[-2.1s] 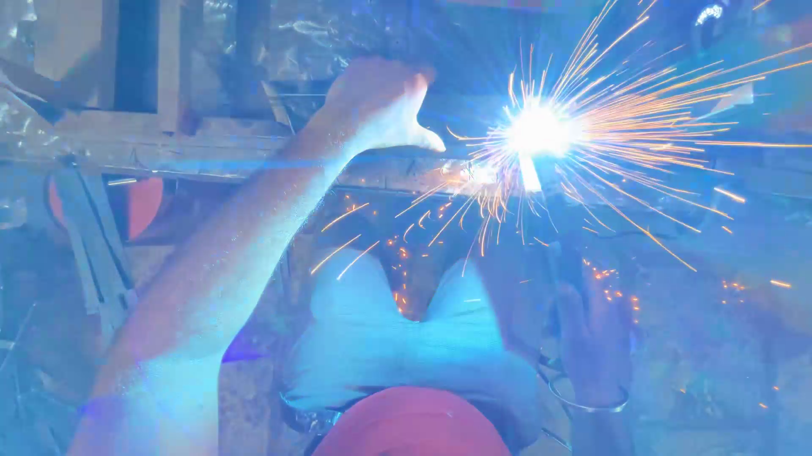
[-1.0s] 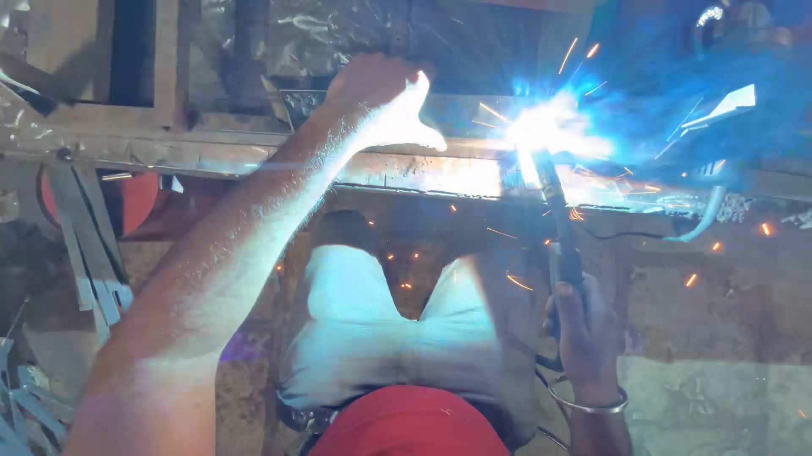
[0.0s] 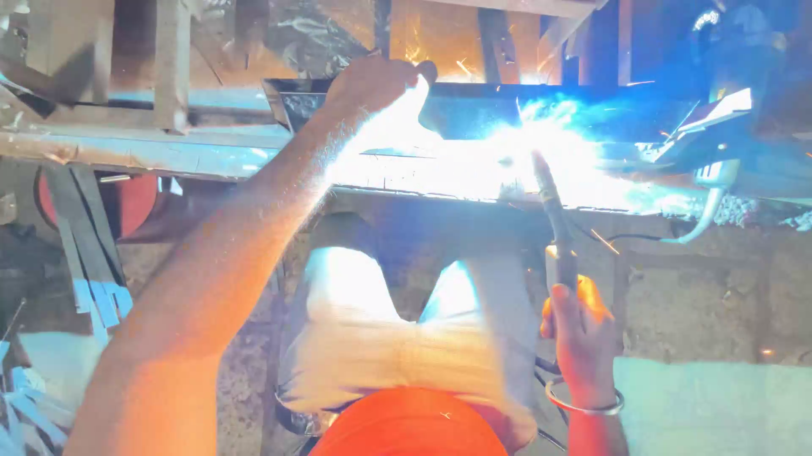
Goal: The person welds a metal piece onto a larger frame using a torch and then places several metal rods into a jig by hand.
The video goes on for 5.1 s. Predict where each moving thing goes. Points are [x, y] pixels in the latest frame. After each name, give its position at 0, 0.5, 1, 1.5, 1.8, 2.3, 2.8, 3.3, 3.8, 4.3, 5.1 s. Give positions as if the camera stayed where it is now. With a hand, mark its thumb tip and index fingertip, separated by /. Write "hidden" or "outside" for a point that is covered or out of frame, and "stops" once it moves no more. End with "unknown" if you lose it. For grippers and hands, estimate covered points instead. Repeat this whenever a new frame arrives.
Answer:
MIG welding torch: [562, 243] [569, 247] [563, 244] [590, 246] [597, 256] [569, 256] [571, 250] [568, 242] stops
black rectangular steel tube: [482, 114] [482, 117] [481, 116] [483, 110] [465, 113] [469, 109] [493, 112] stops
left hand: [432, 146]/[413, 90] [430, 152]/[412, 88] [435, 155]/[414, 91] [425, 155]/[427, 61] [414, 152]/[410, 82] [406, 145]/[403, 105] [424, 149]/[431, 111] [428, 151]/[427, 105] [431, 151]/[430, 107] [428, 153]/[429, 114] [431, 158]/[430, 80]
right hand: [561, 288]/[552, 287] [566, 284]/[556, 272] [561, 282]/[554, 280] [582, 286]/[567, 294] [589, 298]/[578, 287] [566, 298]/[557, 304] [570, 290]/[562, 289] [566, 278]/[558, 288] stops

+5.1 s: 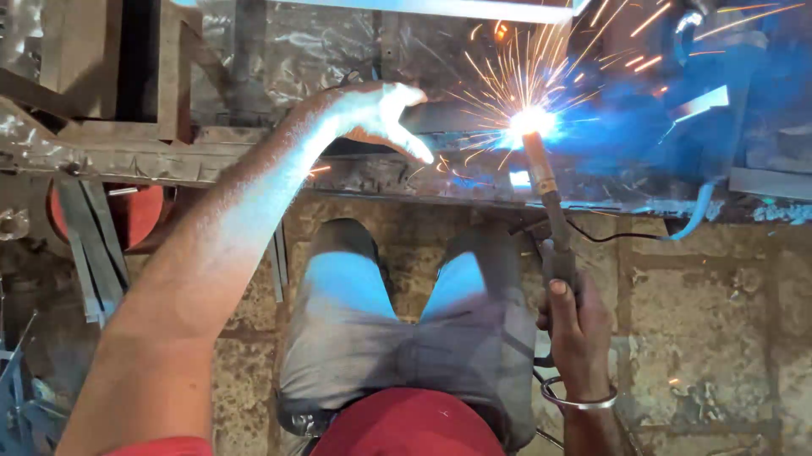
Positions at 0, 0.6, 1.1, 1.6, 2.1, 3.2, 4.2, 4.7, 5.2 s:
left hand: [424, 166]/[421, 92] [425, 169]/[418, 92] [422, 164]/[417, 95] [417, 161]/[417, 115] [421, 164]/[417, 93] [420, 161]/[418, 96] [424, 163]/[423, 101] [422, 159]/[419, 105] [424, 161]/[421, 116]

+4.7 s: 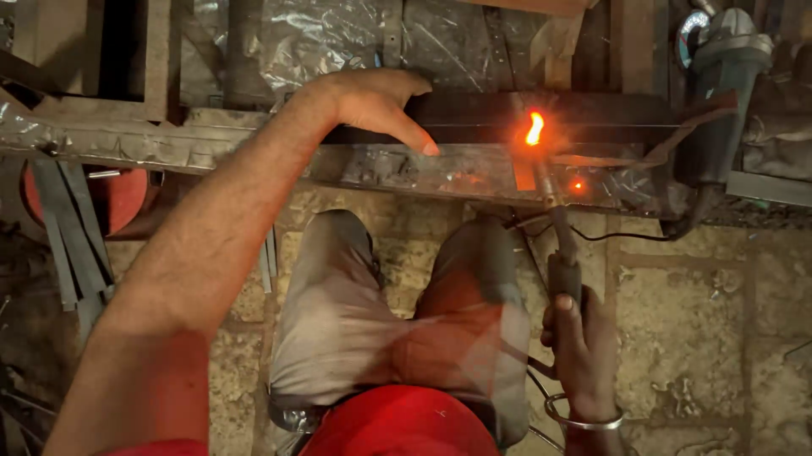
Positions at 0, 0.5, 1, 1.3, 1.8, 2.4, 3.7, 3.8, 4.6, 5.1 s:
MIG welding torch: [566, 253] [561, 251] [561, 250] [588, 255] [595, 265] [581, 261] [560, 263] [558, 261] [541, 240] [568, 262]
black rectangular steel tube: [485, 119] [482, 118] [482, 118] [482, 118] [475, 111] [466, 134] [463, 130] [463, 128] [471, 131] [467, 134]
left hand: [427, 155]/[423, 99] [429, 157]/[425, 111] [429, 158]/[424, 109] [424, 155]/[422, 96] [441, 150]/[409, 109] [430, 145]/[407, 95] [403, 143]/[433, 99] [406, 143]/[433, 101] [416, 149]/[415, 116] [415, 155]/[412, 124]
right hand: [564, 292]/[557, 291] [558, 287]/[546, 291] [557, 288]/[549, 298] [583, 294]/[569, 294] [587, 306]/[574, 289] [576, 299]/[567, 292] [557, 300]/[551, 298] [557, 303]/[551, 296] [538, 279]/[544, 270] [564, 308]/[559, 302]

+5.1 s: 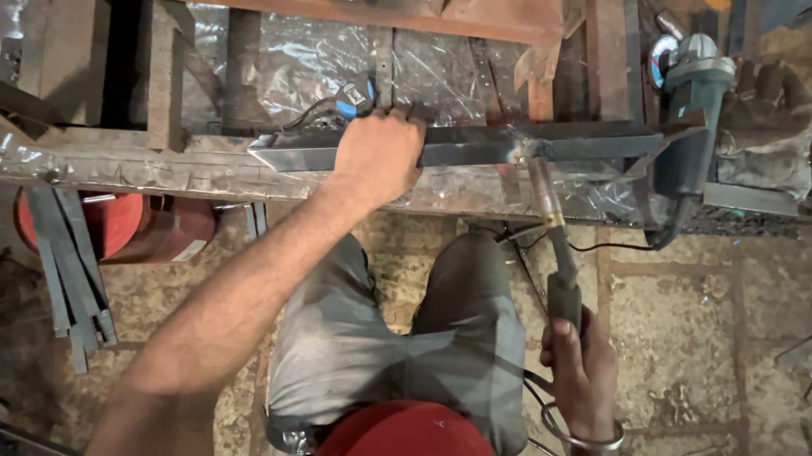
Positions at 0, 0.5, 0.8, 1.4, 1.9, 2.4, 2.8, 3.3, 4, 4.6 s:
MIG welding torch: [565, 272] [562, 262] [563, 258] [565, 257] [581, 255] [570, 257] [568, 253] [571, 259] stops
left hand: [410, 168]/[407, 137] [412, 170]/[407, 135] [413, 171]/[408, 136] [414, 145]/[408, 150] [408, 159]/[408, 131] [411, 164]/[407, 154] [408, 157]/[408, 139] [403, 161]/[412, 125] [407, 159]/[408, 134] [408, 161]/[410, 152]
right hand: [562, 319]/[556, 312] [562, 304]/[550, 318] [561, 300]/[550, 308] [562, 298]/[551, 303] [576, 296]/[565, 291] [567, 298]/[555, 302] [569, 296]/[557, 304] [571, 297]/[561, 292] [578, 299]/[564, 302] [572, 299]/[557, 301]

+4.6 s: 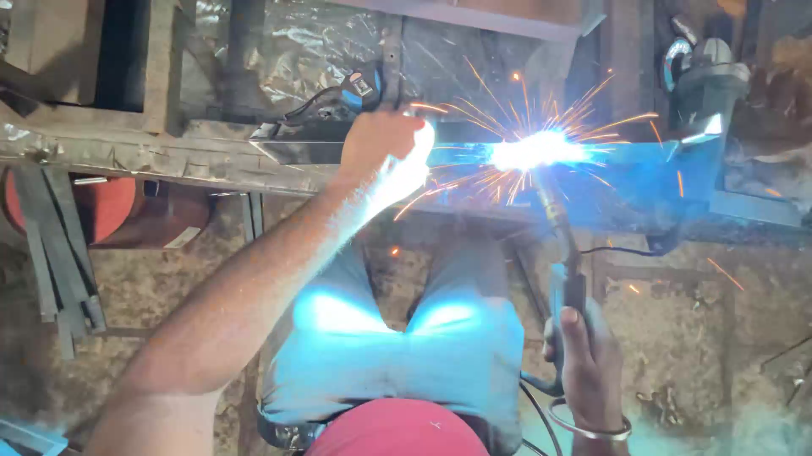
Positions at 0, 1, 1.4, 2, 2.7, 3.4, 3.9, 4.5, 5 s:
MIG welding torch: [572, 266] [572, 267] [570, 266] [571, 270] [571, 269] [592, 274] [583, 247] [559, 245] [563, 243]
black rectangular steel tube: [467, 143] [466, 144] [466, 144] [466, 144] [467, 143] [467, 137] [484, 65] outside outside
left hand: [411, 159]/[414, 150] [410, 153]/[411, 140] [416, 150]/[415, 137] [411, 156]/[415, 134] [421, 140]/[414, 139] [398, 153]/[400, 122] [431, 138]/[455, 173] outside outside
right hand: [570, 306]/[553, 307] [571, 309]/[558, 321] [569, 308]/[556, 321] [574, 310]/[558, 313] [571, 311]/[558, 328] [586, 316]/[572, 304] [579, 281]/[571, 282] [564, 270]/[560, 278] [562, 281]/[549, 284]

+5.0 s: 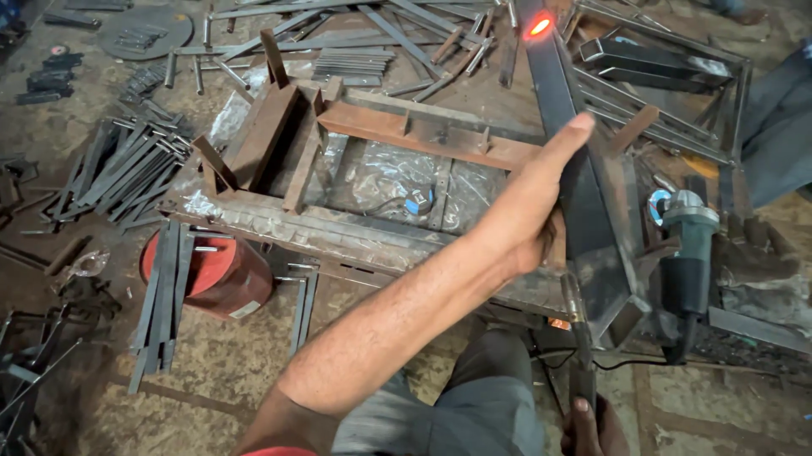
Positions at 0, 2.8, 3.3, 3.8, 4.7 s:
MIG welding torch: [584, 361] outside outside [626, 452] [681, 350]
black rectangular steel tube: [577, 146] [735, 168] hidden hidden [720, 120]
left hand: [579, 123]/[604, 155] outside/[810, 163] [419, 209]/[416, 203] [431, 249]/[438, 245] [443, 253]/[443, 248]
right hand: [584, 398]/[573, 405] outside outside outside [667, 358]/[686, 379]

